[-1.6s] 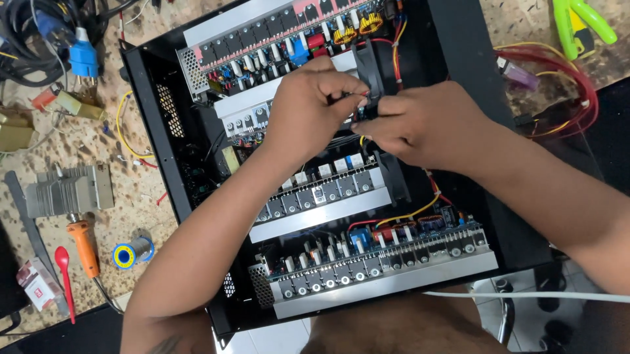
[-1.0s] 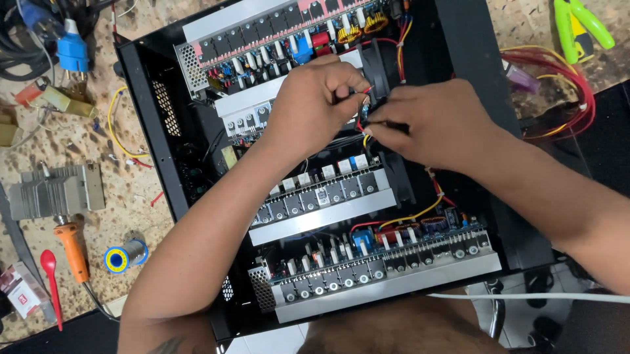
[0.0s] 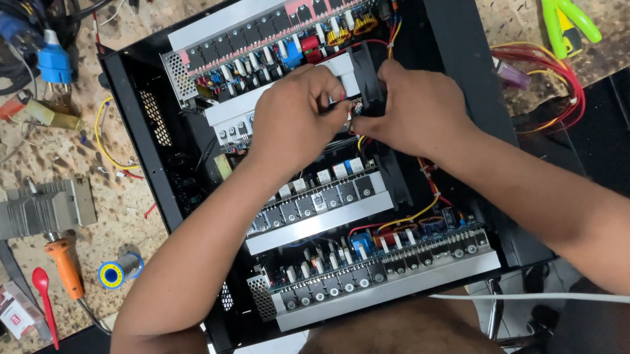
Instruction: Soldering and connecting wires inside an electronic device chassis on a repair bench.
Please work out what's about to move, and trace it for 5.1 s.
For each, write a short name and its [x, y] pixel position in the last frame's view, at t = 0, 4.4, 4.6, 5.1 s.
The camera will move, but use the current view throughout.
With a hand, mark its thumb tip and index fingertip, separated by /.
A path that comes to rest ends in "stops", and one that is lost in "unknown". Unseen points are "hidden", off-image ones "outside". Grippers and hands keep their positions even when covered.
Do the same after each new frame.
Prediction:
orange soldering iron: [57, 249] hidden [396, 182] [442, 333]
right hand: [356, 123]/[383, 92] [460, 206]/[475, 178] [448, 289]/[460, 274] [414, 256]/[423, 245]

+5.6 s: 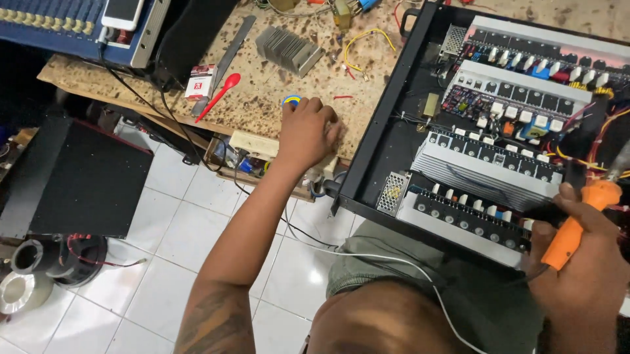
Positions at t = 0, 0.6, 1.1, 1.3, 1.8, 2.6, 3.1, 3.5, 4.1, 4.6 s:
orange soldering iron: [600, 195] [600, 197] [604, 199] [606, 199] [609, 202] [421, 181] [447, 159] [516, 205] outside outside
strand of solder wire: hidden hidden hidden hidden hidden [292, 195] [390, 170] [413, 132] [596, 62] [611, 65]
left hand: [338, 127]/[331, 120] [332, 141]/[322, 135] [327, 212]/[329, 205] [345, 202]/[346, 195] [349, 207]/[346, 204] [272, 161]/[279, 158] [363, 144]/[377, 143] [371, 73]/[382, 70] [567, 90]/[570, 87] outside
right hand: [539, 221]/[570, 198] [544, 220]/[568, 199] [546, 224]/[573, 200] [541, 228]/[571, 203] [551, 230]/[573, 213] [379, 256]/[422, 210] [401, 198]/[435, 192] [500, 242]/[483, 239] outside outside

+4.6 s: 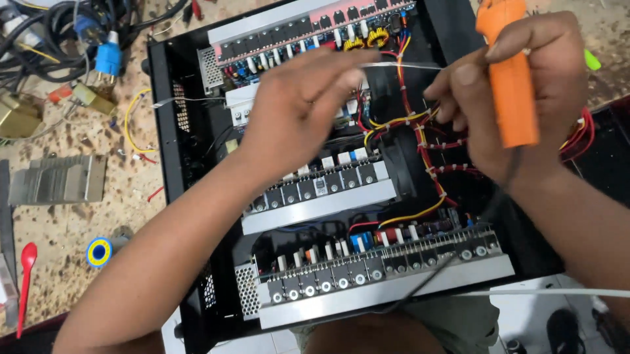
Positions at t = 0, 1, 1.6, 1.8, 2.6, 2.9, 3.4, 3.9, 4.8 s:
orange soldering iron: [502, 22] [475, 101] [467, 101] stops
strand of solder wire: [300, 79] [246, 66] [248, 67] [247, 67] [246, 70] [246, 71] stops
left hand: [359, 76]/[378, 62] [328, 68]/[324, 86] [333, 68]/[329, 88] [333, 68]/[328, 87] [334, 70]/[332, 85] [338, 71]/[334, 83] [340, 71]/[341, 77] [343, 70]/[344, 74] [346, 72]/[346, 76]
right hand: [472, 67]/[495, 55] [505, 106]/[494, 88] [496, 111]/[487, 90] [496, 110]/[488, 88] [495, 101]/[484, 83] [496, 98]/[484, 84] [495, 101]/[485, 84] [495, 99]/[488, 82] [492, 107]/[488, 84]

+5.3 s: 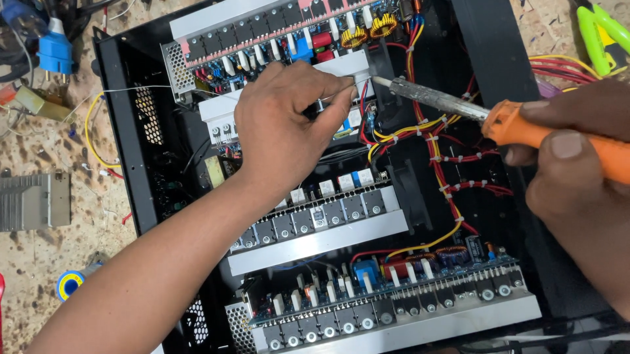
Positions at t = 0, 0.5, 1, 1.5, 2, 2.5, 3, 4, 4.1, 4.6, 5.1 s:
orange soldering iron: [504, 122] [503, 121] [514, 123] [537, 149] [520, 152] [515, 151] [512, 149] [511, 148] [513, 148] [513, 147] [521, 148]
left hand: [351, 87]/[350, 88] [352, 86]/[351, 85] [321, 74]/[338, 53] [325, 100]/[329, 102] [333, 116]/[333, 120] [334, 115]/[335, 122] [336, 117]/[336, 123] [340, 111]/[339, 123] [341, 112]/[341, 122] [349, 109]/[352, 106] [340, 109]/[335, 124]
right hand: [540, 144]/[530, 105] [543, 141]/[528, 104] [573, 132]/[542, 106] [572, 149]/[568, 130] [578, 178]/[549, 134] [577, 175]/[543, 136] [568, 183]/[541, 132] [570, 175]/[540, 133] [573, 165]/[537, 136] [577, 177]/[544, 133] [588, 185]/[552, 128]

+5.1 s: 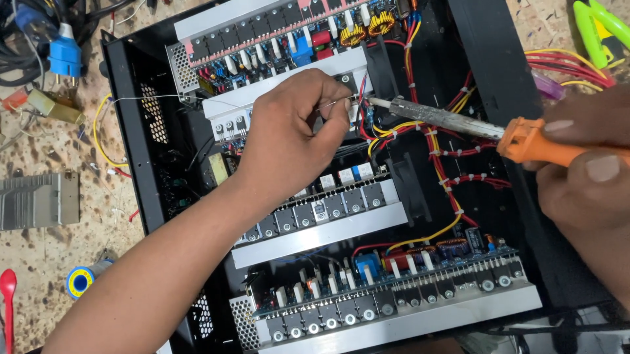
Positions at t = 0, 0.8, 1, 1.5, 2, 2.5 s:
orange soldering iron: [520, 140] [515, 137] [514, 136] [538, 122] [566, 83] [401, 120]
strand of solder wire: [220, 101] [219, 101] [220, 101] [117, 100] hidden hidden
left hand: [341, 103]/[336, 118] [345, 108]/[339, 125] [344, 107]/[343, 120] [232, 41]/[248, 38] outside outside
right hand: [586, 173]/[551, 119] [575, 162]/[545, 122] [572, 166]/[539, 122] [612, 145]/[573, 107] [582, 117]/[562, 109] [466, 173]/[431, 144]

